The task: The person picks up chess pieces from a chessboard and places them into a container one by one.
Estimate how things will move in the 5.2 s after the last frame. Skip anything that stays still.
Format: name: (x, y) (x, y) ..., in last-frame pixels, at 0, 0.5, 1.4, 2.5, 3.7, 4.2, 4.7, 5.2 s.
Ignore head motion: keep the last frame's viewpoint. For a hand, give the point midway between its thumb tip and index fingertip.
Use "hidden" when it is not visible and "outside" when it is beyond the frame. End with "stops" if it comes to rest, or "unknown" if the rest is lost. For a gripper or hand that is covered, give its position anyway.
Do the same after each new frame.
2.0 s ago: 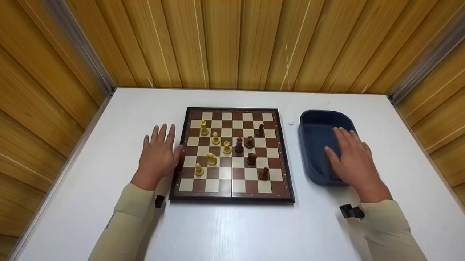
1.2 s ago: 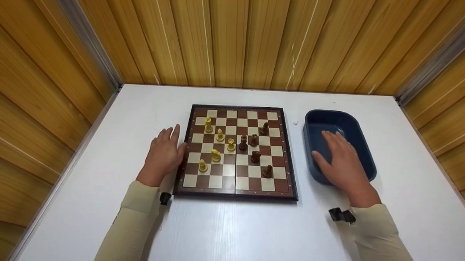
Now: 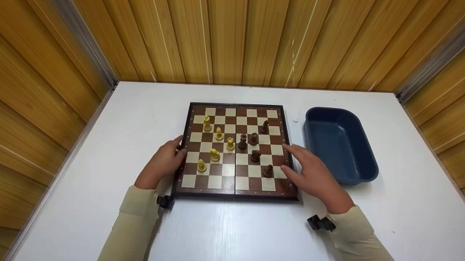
dark brown chess pawn: (268, 171) (268, 171) (266, 171) (271, 166) (309, 144) (317, 142) (318, 145) (315, 149)
right hand: (286, 158) (274, 165) (271, 171) (277, 164) (316, 144) (325, 141) (325, 144) (322, 148)

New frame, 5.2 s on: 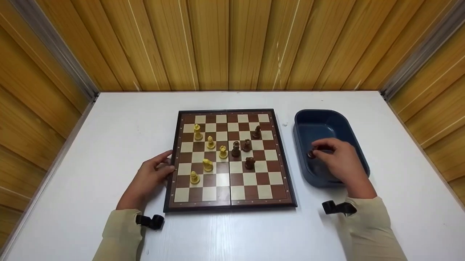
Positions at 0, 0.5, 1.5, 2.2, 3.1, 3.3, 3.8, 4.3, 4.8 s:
dark brown chess pawn: (312, 154) (324, 162) stops
dark brown chess knight: (250, 163) (250, 163) (250, 163) (250, 163) (250, 163) (250, 163) (249, 163) (250, 162) (262, 154)
right hand: (317, 150) (318, 150) (305, 151) (285, 158) (261, 163) (258, 162) (254, 161) (255, 159) (268, 152)

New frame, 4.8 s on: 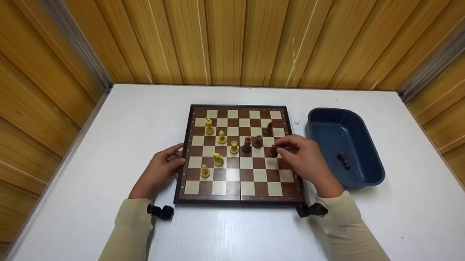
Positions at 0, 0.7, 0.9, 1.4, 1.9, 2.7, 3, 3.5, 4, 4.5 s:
dark brown chess knight: (274, 151) (293, 142) (299, 140) (312, 138) (322, 137) (325, 140) (327, 155) stops
right hand: (280, 149) (301, 140) (307, 137) (321, 133) (330, 133) (333, 136) (335, 134) (328, 135) (319, 136) (305, 138)

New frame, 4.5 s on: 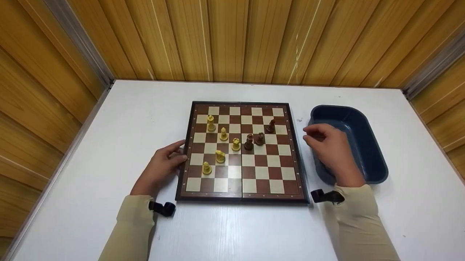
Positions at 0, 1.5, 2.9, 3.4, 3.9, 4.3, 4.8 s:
dark brown chess rook: (260, 139) (260, 139) (259, 140) (261, 139) (269, 139) (273, 139) (281, 136)
right hand: (308, 135) (274, 135) (263, 136) (266, 133) (273, 134) (278, 135) (287, 133)

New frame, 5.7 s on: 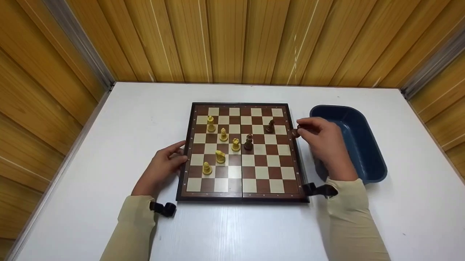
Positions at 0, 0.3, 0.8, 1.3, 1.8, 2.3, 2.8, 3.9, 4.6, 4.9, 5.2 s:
dark brown chess rook: (296, 132) (303, 131) (313, 130) (321, 131) (323, 135) (324, 145) stops
right hand: (302, 128) (309, 126) (320, 125) (328, 125) (330, 128) (331, 129) (324, 128) (293, 125) (278, 120) (275, 122) (273, 123)

